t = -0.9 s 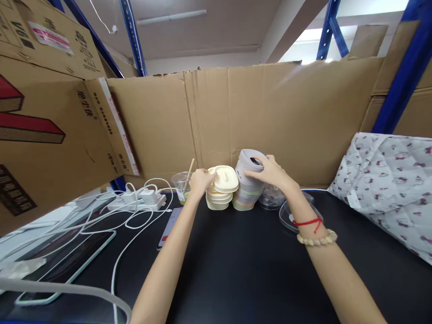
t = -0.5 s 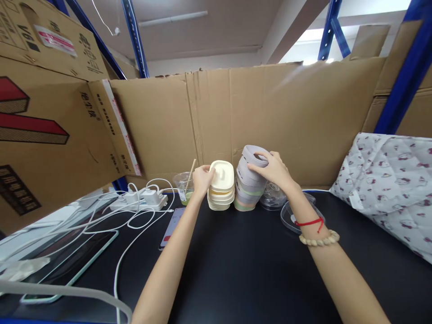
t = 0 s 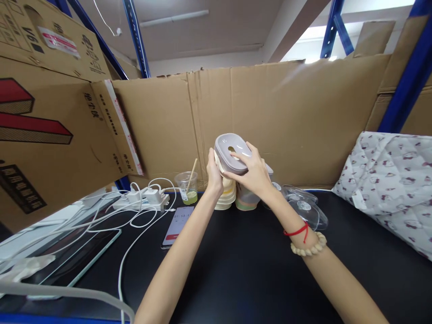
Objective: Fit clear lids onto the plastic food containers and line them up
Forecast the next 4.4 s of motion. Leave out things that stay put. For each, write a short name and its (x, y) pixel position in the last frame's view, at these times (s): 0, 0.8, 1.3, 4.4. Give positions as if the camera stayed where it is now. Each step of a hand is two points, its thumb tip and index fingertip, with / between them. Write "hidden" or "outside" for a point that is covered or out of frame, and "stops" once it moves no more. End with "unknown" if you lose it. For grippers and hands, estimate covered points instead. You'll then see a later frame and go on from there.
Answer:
gray slotted container: (232, 153) (240, 152) (246, 167) (237, 176)
cream plastic insert: (221, 169) (240, 155) (246, 167) hidden
left hand: (220, 147)/(226, 148) (236, 151)/(233, 148) (246, 155)/(243, 154) (233, 149)/(230, 152)
right hand: (223, 175)/(227, 156) (239, 152)/(245, 140) (256, 137)/(250, 140) (237, 177)/(239, 159)

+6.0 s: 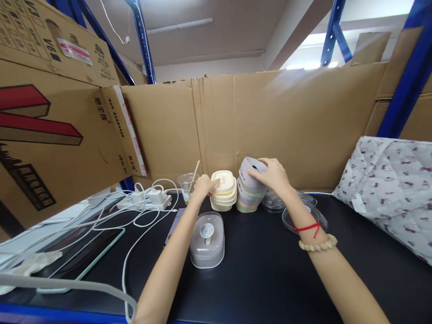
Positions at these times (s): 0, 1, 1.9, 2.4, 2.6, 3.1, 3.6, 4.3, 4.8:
gray slotted container: (253, 169) (252, 164) (253, 153) (232, 161) (240, 173) (233, 166) (237, 166) (248, 172) (247, 172)
cream plastic insert: (223, 180) hidden (226, 181) (232, 161) (239, 171) (233, 166) (235, 165) hidden hidden
clear lid with sticker: hidden hidden hidden hidden hidden (274, 196) (274, 197) (248, 163) (246, 165)
right hand: (248, 172)/(255, 161) (245, 169)/(248, 164) (245, 162)/(248, 156) (235, 158)/(238, 151) (244, 150)/(245, 147) (264, 159)/(263, 161) (265, 205)/(263, 184) (252, 177)/(244, 151) (246, 180)/(240, 154)

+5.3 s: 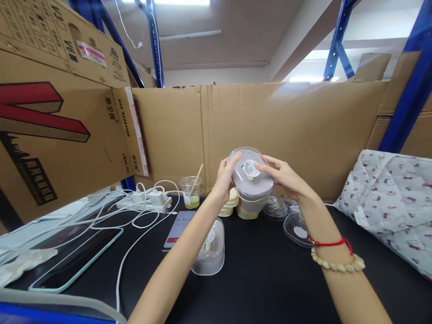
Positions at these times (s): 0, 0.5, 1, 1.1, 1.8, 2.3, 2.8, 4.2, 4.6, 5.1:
gray slotted container: (251, 176) (249, 169) (245, 194) (242, 201) (249, 215) (245, 249) (241, 248) stops
gray slotted container: (258, 178) (258, 178) (258, 178) (258, 178) (258, 178) (258, 178) (258, 178) (269, 173) (270, 173) (265, 175)
clear lid with sticker: (251, 169) (249, 164) (246, 185) (244, 193) (252, 207) (244, 238) stops
left hand: (241, 153)/(242, 158) (236, 150)/(238, 160) (233, 176)/(237, 182) (232, 184)/(236, 189) (219, 192)/(222, 199) (221, 208)/(222, 202) (218, 203)/(224, 193) (229, 206)/(222, 203) (227, 209)/(221, 207) (230, 204)/(220, 203)
right hand: (252, 164)/(247, 157) (259, 155)/(253, 153) (252, 178)/(245, 174) (251, 187)/(245, 182) (261, 202)/(251, 197) (245, 231)/(260, 236) (261, 204)/(264, 212) (263, 197)/(266, 188) (264, 198)/(267, 188) (260, 199)/(264, 190)

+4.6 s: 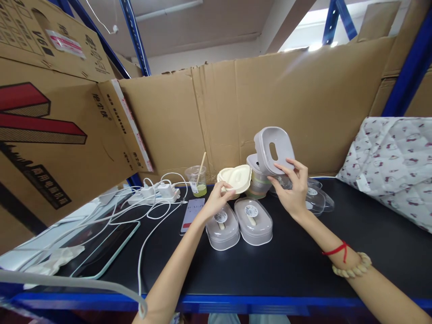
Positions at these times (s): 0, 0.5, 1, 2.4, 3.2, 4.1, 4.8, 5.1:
gray slotted container: (274, 151) (269, 154) (247, 170) (248, 201) (237, 188) (259, 170) (259, 172) (247, 177)
cream plastic insert: (238, 178) (233, 169) (237, 175) (248, 198) (237, 186) (258, 169) (258, 171) (246, 176)
cream plastic insert: hidden hidden (221, 176) (221, 176) hidden (232, 180) (231, 176) (228, 174)
left hand: (235, 191)/(229, 190) (238, 185)/(228, 186) (248, 191)/(234, 195) (244, 185)/(242, 183) (225, 177)/(226, 176) (234, 197)/(233, 185) (233, 195)/(236, 194) (232, 177)/(235, 176)
right hand: (271, 175)/(273, 166) (267, 177)/(270, 168) (251, 193)/(251, 182) (257, 183)/(253, 173) (244, 194)/(244, 190) (266, 178)/(267, 179) (266, 177)/(268, 180) (251, 187)/(253, 183)

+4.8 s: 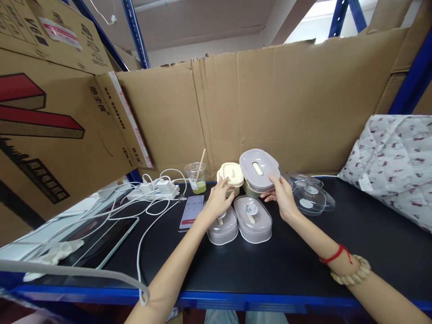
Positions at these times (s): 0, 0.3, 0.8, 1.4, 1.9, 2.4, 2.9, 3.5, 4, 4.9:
gray slotted container: (259, 169) (248, 174) (229, 187) (236, 188) (245, 195) (245, 194) (248, 196) (250, 197) (247, 194) (284, 199)
cream plastic insert: (258, 168) (246, 174) (228, 185) (239, 186) hidden hidden hidden hidden hidden hidden
clear lid with sticker: (311, 190) (311, 190) (305, 185) (306, 174) (250, 187) (248, 188) (249, 189) (252, 189) (247, 186) (281, 194)
left hand: (232, 193)/(236, 191) (232, 174)/(235, 174) (221, 181)/(223, 180) (232, 182)/(233, 179) (243, 183)/(239, 177) (243, 186)/(240, 178) (242, 183)/(232, 176) (233, 174)/(232, 180) (231, 178)/(238, 178) (229, 199)/(218, 197)
right hand: (267, 175)/(268, 178) (251, 185)/(252, 181) (287, 179)/(297, 172) (293, 177)/(310, 168) (247, 193)/(248, 178) (248, 193)/(245, 180) (255, 183)/(253, 177) (260, 181)/(251, 184) (263, 178)/(250, 178) (287, 182)/(290, 189)

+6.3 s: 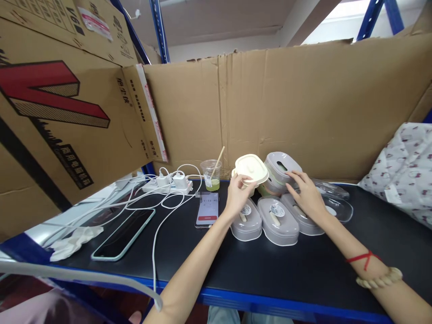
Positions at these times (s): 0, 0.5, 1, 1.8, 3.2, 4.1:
gray slotted container: (283, 167) (288, 165) (266, 175) (276, 191) (262, 184) (270, 187)
cream plastic insert: (251, 169) (266, 186) (259, 189) (277, 189) (264, 183) hidden
clear lid with sticker: (334, 210) (334, 210) (334, 210) (334, 210) (377, 196) (272, 182)
left hand: (254, 184)/(251, 182) (251, 183)/(250, 175) (251, 178)/(257, 174) (267, 186)/(266, 184) (254, 187)/(253, 182) (265, 182)/(262, 176)
right hand: (287, 183)/(283, 175) (290, 179)/(286, 175) (277, 193)/(273, 187) (279, 192)/(272, 188) (391, 183)/(384, 183) (271, 215)/(271, 189)

